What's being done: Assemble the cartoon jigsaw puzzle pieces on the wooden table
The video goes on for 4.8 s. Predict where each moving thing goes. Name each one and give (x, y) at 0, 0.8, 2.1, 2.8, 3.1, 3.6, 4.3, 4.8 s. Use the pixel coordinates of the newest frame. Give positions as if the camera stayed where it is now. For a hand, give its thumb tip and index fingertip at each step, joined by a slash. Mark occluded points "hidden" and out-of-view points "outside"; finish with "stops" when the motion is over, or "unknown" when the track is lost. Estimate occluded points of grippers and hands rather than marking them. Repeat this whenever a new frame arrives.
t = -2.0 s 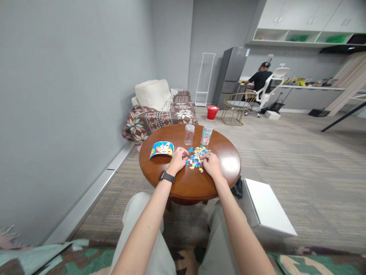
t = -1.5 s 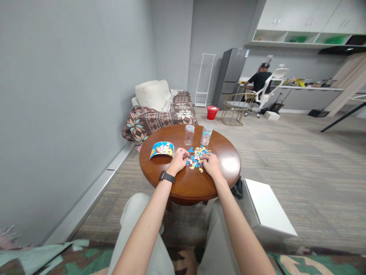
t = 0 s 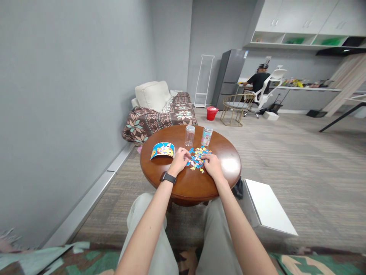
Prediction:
right hand: (207, 160)/(201, 160) (210, 160)/(205, 159) (209, 160)/(204, 159) (207, 162)/(203, 155) (205, 161)/(201, 157) (201, 160)/(196, 159) (199, 162)/(192, 161) (198, 163)/(193, 162)

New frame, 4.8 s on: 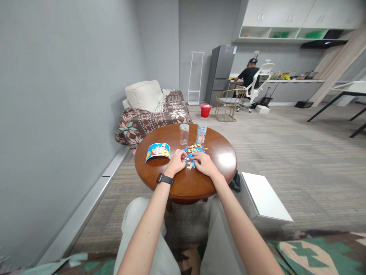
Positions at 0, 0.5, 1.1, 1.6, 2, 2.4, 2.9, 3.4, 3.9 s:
left hand: (181, 161)/(186, 158) (182, 160)/(185, 158) (184, 158)/(185, 157) (183, 157)/(184, 156) (185, 156)/(186, 155) (181, 157)/(187, 155) (183, 157)/(186, 156) (184, 158)/(189, 155) (189, 160)/(193, 160)

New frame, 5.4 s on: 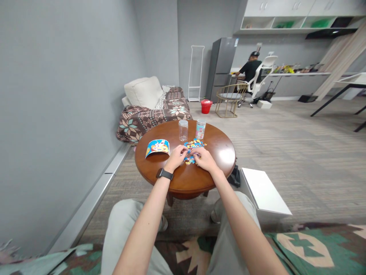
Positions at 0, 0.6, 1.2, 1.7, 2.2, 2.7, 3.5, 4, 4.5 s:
left hand: (186, 151)/(188, 152) (188, 154)/(188, 152) (186, 152)/(188, 152) (187, 153)/(187, 152) (185, 153)/(186, 152) (185, 153)/(187, 152) (189, 158)/(191, 158) stops

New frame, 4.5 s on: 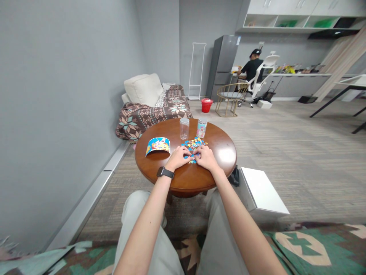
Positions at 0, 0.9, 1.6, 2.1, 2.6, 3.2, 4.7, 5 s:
left hand: (191, 158)/(192, 157) (189, 157)/(191, 157) (188, 157)/(190, 156) (184, 152)/(186, 152) (184, 153)/(188, 151) (185, 154)/(189, 153) stops

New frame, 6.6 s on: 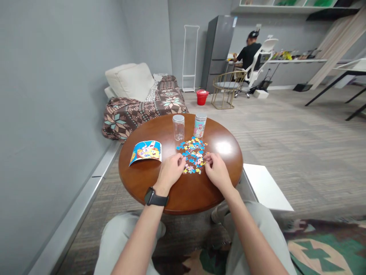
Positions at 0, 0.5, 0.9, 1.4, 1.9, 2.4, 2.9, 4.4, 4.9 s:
left hand: (184, 159)/(183, 166) (194, 177)/(188, 179) (187, 167)/(182, 173) (183, 177)/(182, 176) (185, 177)/(184, 171) (185, 177)/(184, 176) (184, 176)/(185, 174) (183, 177)/(185, 173) (184, 176)/(188, 169)
right hand: (208, 162)/(204, 160) (203, 166)/(198, 167) (198, 172)/(195, 175) (202, 167)/(198, 167) (202, 171)/(191, 170) (199, 170)/(192, 170) (197, 170)/(192, 170) (197, 171)/(195, 173) (196, 172)/(192, 173)

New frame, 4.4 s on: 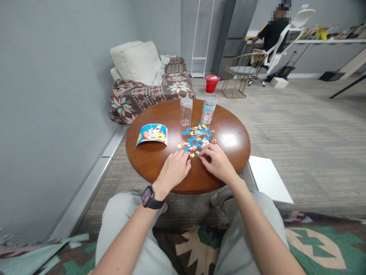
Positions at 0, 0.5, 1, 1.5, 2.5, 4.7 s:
right hand: (202, 156)/(199, 158) (201, 157)/(196, 158) (201, 157)/(197, 157) (202, 157)/(197, 155) (200, 157)/(197, 156) (266, 179)/(265, 230)

